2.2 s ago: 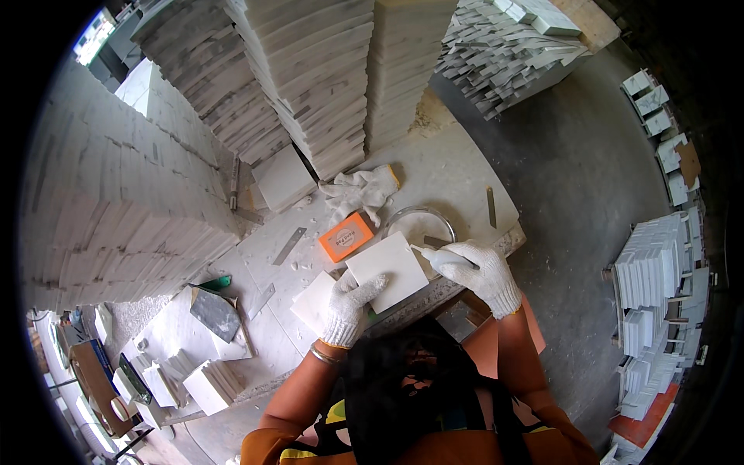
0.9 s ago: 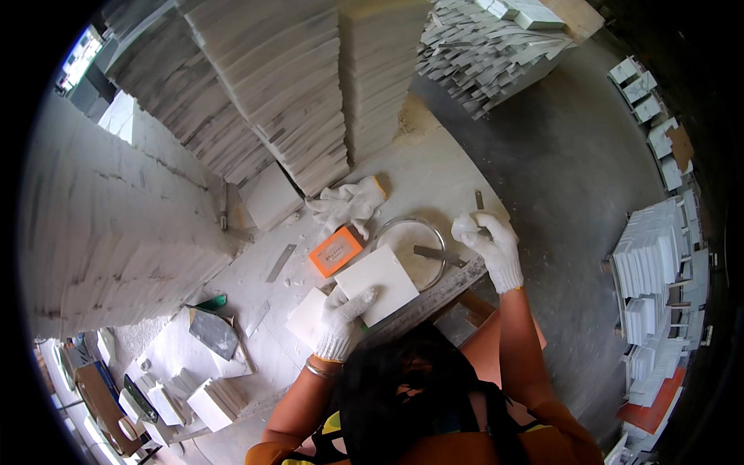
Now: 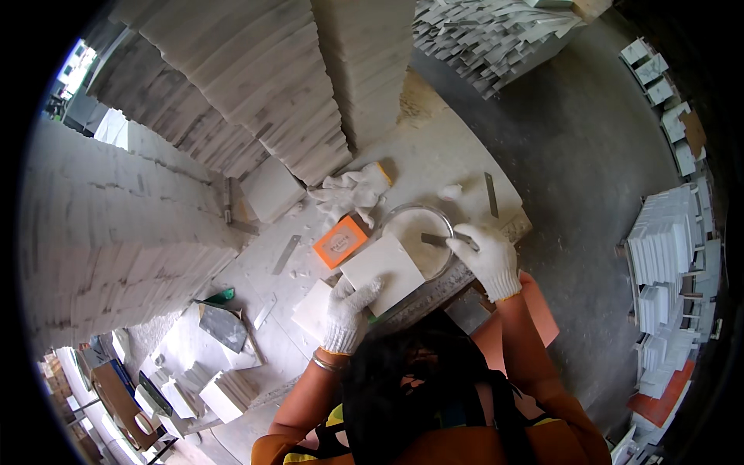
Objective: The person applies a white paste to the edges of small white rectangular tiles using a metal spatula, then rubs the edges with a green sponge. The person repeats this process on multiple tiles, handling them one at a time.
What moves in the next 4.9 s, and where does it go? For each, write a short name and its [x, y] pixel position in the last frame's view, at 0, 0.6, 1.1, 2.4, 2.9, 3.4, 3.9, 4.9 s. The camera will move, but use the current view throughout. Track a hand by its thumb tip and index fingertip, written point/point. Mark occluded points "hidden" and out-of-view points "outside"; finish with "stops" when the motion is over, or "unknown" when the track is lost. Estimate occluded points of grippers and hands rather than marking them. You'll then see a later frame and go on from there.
white square tile: [382, 273] [385, 273] [384, 273] [342, 304] stops
metal spatula blade: [439, 241] [433, 252] [423, 253] [369, 299] [358, 289] [352, 308] [346, 299] [348, 323]
left hand: [376, 284]/[377, 264] [379, 281]/[379, 266] [381, 279]/[379, 267] [339, 321]/[309, 294] [357, 332]/[318, 289] stops
right hand: [454, 240]/[461, 227] [439, 251]/[437, 248] [436, 261]/[435, 250] [398, 288]/[391, 277] [375, 277]/[367, 264] [384, 298]/[376, 288] [375, 291]/[368, 281] [378, 313]/[368, 305]

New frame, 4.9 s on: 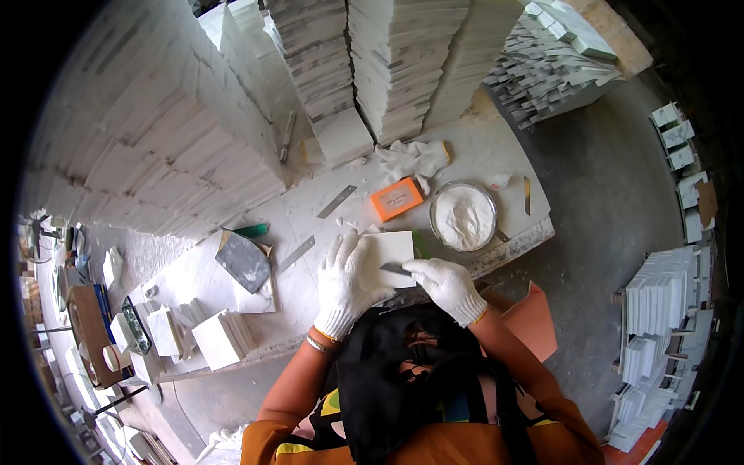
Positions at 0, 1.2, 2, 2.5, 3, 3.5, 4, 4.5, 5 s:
metal spatula blade: [398, 269] [443, 257] [370, 258] [381, 272] [390, 278] [391, 278] [403, 281] [445, 245] [436, 285]
left hand: [386, 293]/[365, 239] [347, 264]/[345, 245] [369, 267]/[373, 254] [369, 272]/[377, 261] [370, 270]/[376, 260] [369, 270]/[376, 259] [369, 271]/[375, 259] [372, 274]/[376, 263] [364, 269]/[363, 249]
right hand: [417, 274]/[411, 263] [455, 273]/[453, 251] [397, 252]/[383, 241] [406, 261]/[390, 255] [411, 270]/[392, 261] [410, 269]/[394, 261] [424, 271]/[409, 265] [465, 260]/[458, 237] [457, 294]/[455, 259]

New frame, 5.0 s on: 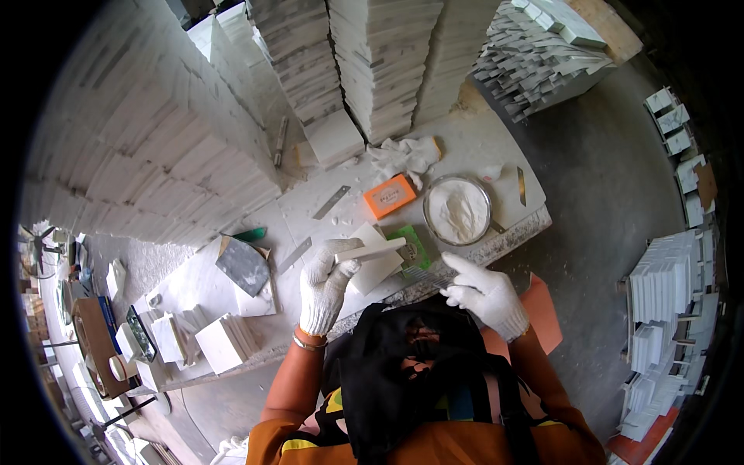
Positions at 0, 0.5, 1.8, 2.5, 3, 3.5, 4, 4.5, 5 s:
white square tile: [370, 251] [370, 256] [383, 265] stops
metal spatula blade: [431, 278] [471, 215] [470, 227] stops
green sponge block: [409, 249] [409, 249] [426, 255] [409, 245] [408, 233] [405, 251] [410, 239] [414, 242] [416, 248]
left hand: [359, 266]/[357, 246] [384, 284]/[393, 265] [399, 295]/[378, 243] stops
right hand: [454, 287]/[449, 251] [479, 222]/[479, 213] [429, 279]/[435, 242] [418, 269]/[420, 229] [416, 256]/[420, 219] [415, 273]/[418, 229] [416, 263]/[420, 226] [418, 267]/[425, 228] [421, 274]/[427, 235]

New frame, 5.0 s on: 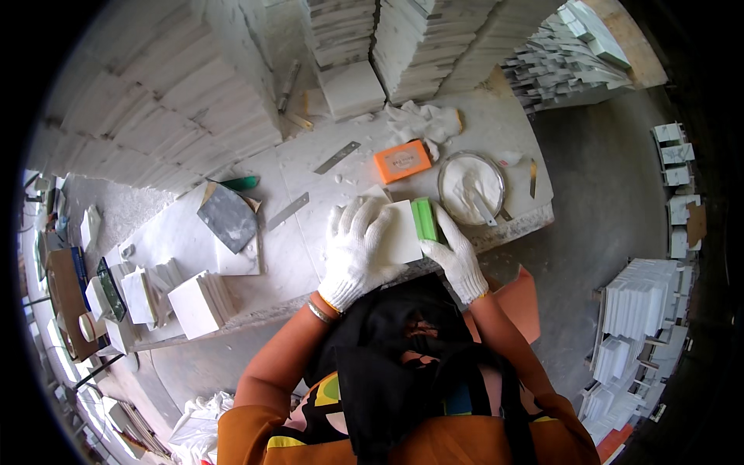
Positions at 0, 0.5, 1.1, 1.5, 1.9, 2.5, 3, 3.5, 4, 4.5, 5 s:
white square tile: [388, 234] [386, 234] [387, 232] [385, 235] [408, 247] [415, 244] [408, 238] [404, 240] [407, 228] [442, 228] [475, 258]
green sponge block: [424, 221] [413, 222] [418, 205] [421, 215] [414, 210] stops
left hand: [398, 264]/[390, 210] [396, 263]/[388, 208] [395, 265]/[389, 208] [397, 265]/[385, 212] [418, 279]/[408, 224] [419, 275]/[384, 194] [395, 237]/[393, 215] [391, 231]/[388, 211] [390, 218]/[386, 207] [431, 222]/[419, 206] [460, 256]/[449, 233]
right hand: [424, 249]/[435, 209] [417, 243]/[426, 202] [418, 231]/[428, 195] [421, 237]/[435, 205] [438, 213]/[437, 184] [435, 240]/[424, 223] [433, 241]/[426, 223] [465, 178]/[432, 189] [453, 163]/[419, 191] [506, 176]/[477, 192] [498, 266]/[492, 232]

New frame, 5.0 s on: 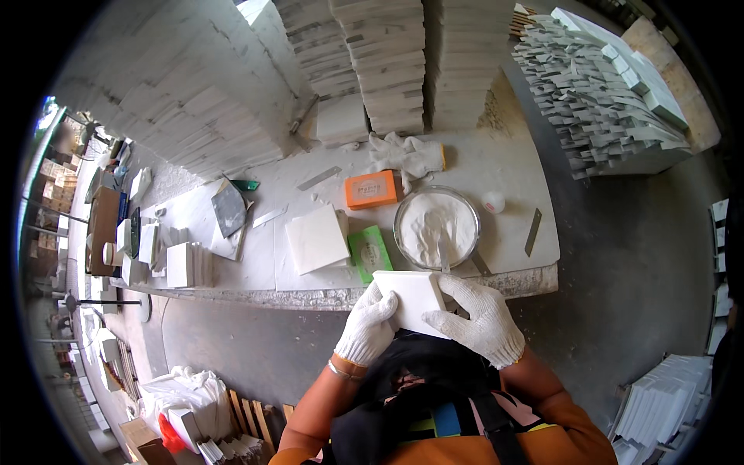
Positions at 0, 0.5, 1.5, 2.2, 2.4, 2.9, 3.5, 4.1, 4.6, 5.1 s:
white square tile: [412, 302] [405, 320] [415, 277] [415, 272] [414, 273] [416, 274] [415, 274] [415, 275] [416, 275] hidden
metal spatula blade: [444, 256] [444, 256] [454, 235] [454, 229] [452, 233] [454, 238] [450, 236] [447, 236] stops
left hand: [393, 295]/[401, 272] [393, 317]/[395, 289] [406, 278]/[404, 258] stops
right hand: [430, 318]/[436, 277] [429, 322]/[430, 296] [465, 239]/[461, 222] [473, 232]/[467, 227] [469, 235]/[461, 228] [477, 245]/[470, 236] [476, 243]/[472, 235] [468, 239]/[460, 233] [476, 247]/[470, 236] [479, 245]/[472, 234]

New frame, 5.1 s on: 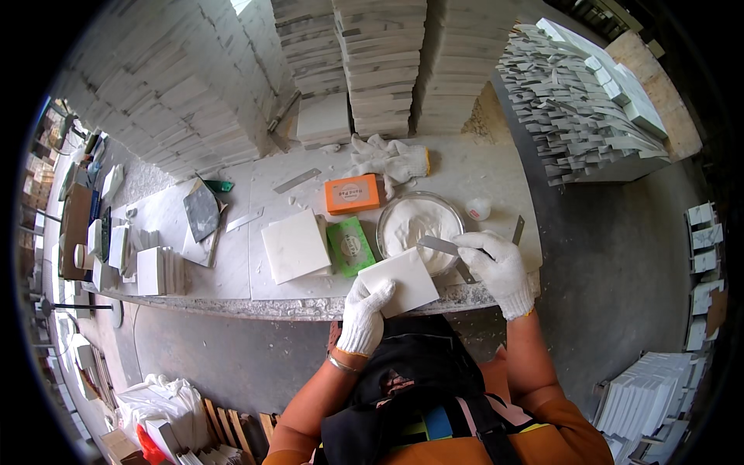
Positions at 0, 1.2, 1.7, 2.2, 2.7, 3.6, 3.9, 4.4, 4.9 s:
small translucent glue bottle: [478, 209] [488, 207] [467, 251] [462, 256] [461, 256] [491, 217] [480, 204] stops
right hand: [466, 252]/[458, 241] [476, 213]/[481, 201] [465, 264]/[462, 240] [459, 267]/[458, 246] [458, 266]/[457, 245] [487, 221]/[489, 207] [476, 213]/[477, 201] [470, 254]/[472, 238] [459, 240]/[455, 232]

